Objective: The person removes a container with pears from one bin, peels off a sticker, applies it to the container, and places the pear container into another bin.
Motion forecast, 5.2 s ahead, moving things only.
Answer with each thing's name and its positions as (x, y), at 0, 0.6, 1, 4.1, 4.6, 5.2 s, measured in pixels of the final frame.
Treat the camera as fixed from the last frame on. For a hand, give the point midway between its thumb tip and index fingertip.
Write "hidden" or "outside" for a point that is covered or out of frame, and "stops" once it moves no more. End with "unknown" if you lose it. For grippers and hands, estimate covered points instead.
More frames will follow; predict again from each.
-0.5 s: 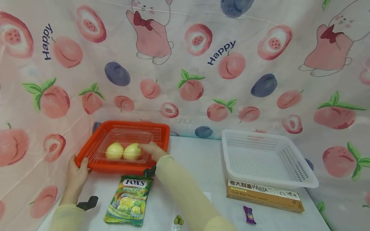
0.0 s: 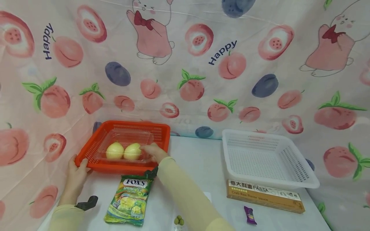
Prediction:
clear plastic container with two pears: (125, 146) (127, 144) (131, 138) (193, 164) stops
right hand: (144, 147) (144, 144) (151, 138) (216, 165) (216, 163) (217, 161)

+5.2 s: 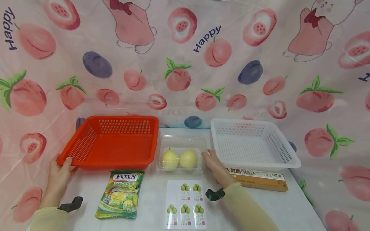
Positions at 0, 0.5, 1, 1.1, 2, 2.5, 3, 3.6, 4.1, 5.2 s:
left hand: (67, 153) (85, 142) (139, 158) (146, 163) (169, 180) (172, 184) (174, 189) (173, 187) (176, 184) (176, 183)
right hand: (207, 150) (205, 148) (200, 154) (199, 156) (192, 182) (194, 184) (193, 184) (193, 184) (194, 181) (188, 184)

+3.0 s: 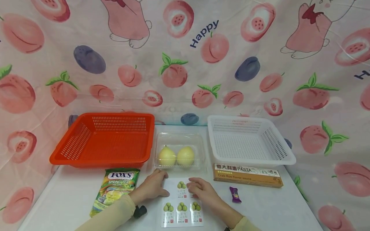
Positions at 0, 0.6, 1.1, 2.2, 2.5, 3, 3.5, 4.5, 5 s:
left hand: (170, 187) (170, 185) (172, 182) (173, 181) (173, 181) (172, 180) (172, 177) stops
right hand: (190, 182) (189, 182) (191, 179) (185, 182) (183, 182) (181, 181) (181, 180) (185, 180) (186, 180)

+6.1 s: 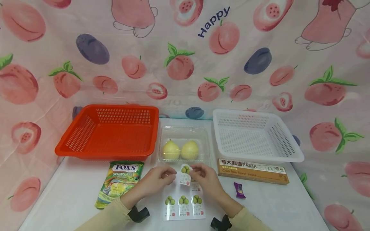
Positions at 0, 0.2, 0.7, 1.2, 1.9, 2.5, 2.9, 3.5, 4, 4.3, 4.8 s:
pear label sticker: (185, 175) (185, 167) (186, 145) (187, 133) (185, 135) stops
left hand: (177, 174) (182, 167) (183, 147) (184, 134) (182, 137) (181, 137) (184, 139) (173, 139) (155, 157) (156, 163) (159, 163)
right hand: (191, 170) (191, 163) (193, 144) (192, 131) (191, 133) (191, 135) (191, 136) (200, 130) (248, 126) (280, 130) (306, 145)

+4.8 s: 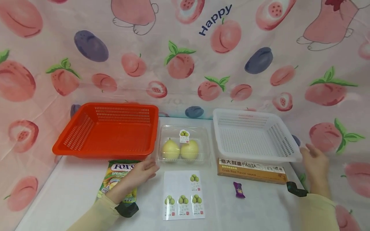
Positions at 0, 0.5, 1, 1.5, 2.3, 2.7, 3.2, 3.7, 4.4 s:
clear plastic container with two pears: (183, 144) (183, 144) (183, 144) (184, 144) (186, 146) (186, 147) (195, 141) (227, 125) (251, 126)
pear label sticker: (184, 136) (184, 136) (184, 136) (185, 137) (189, 138) (189, 139) (199, 132) (231, 114) (254, 116)
left hand: (159, 162) (161, 150) (161, 146) (162, 147) (166, 151) (165, 154) (174, 147) (203, 124) (231, 123)
right hand: (305, 145) (300, 152) stops

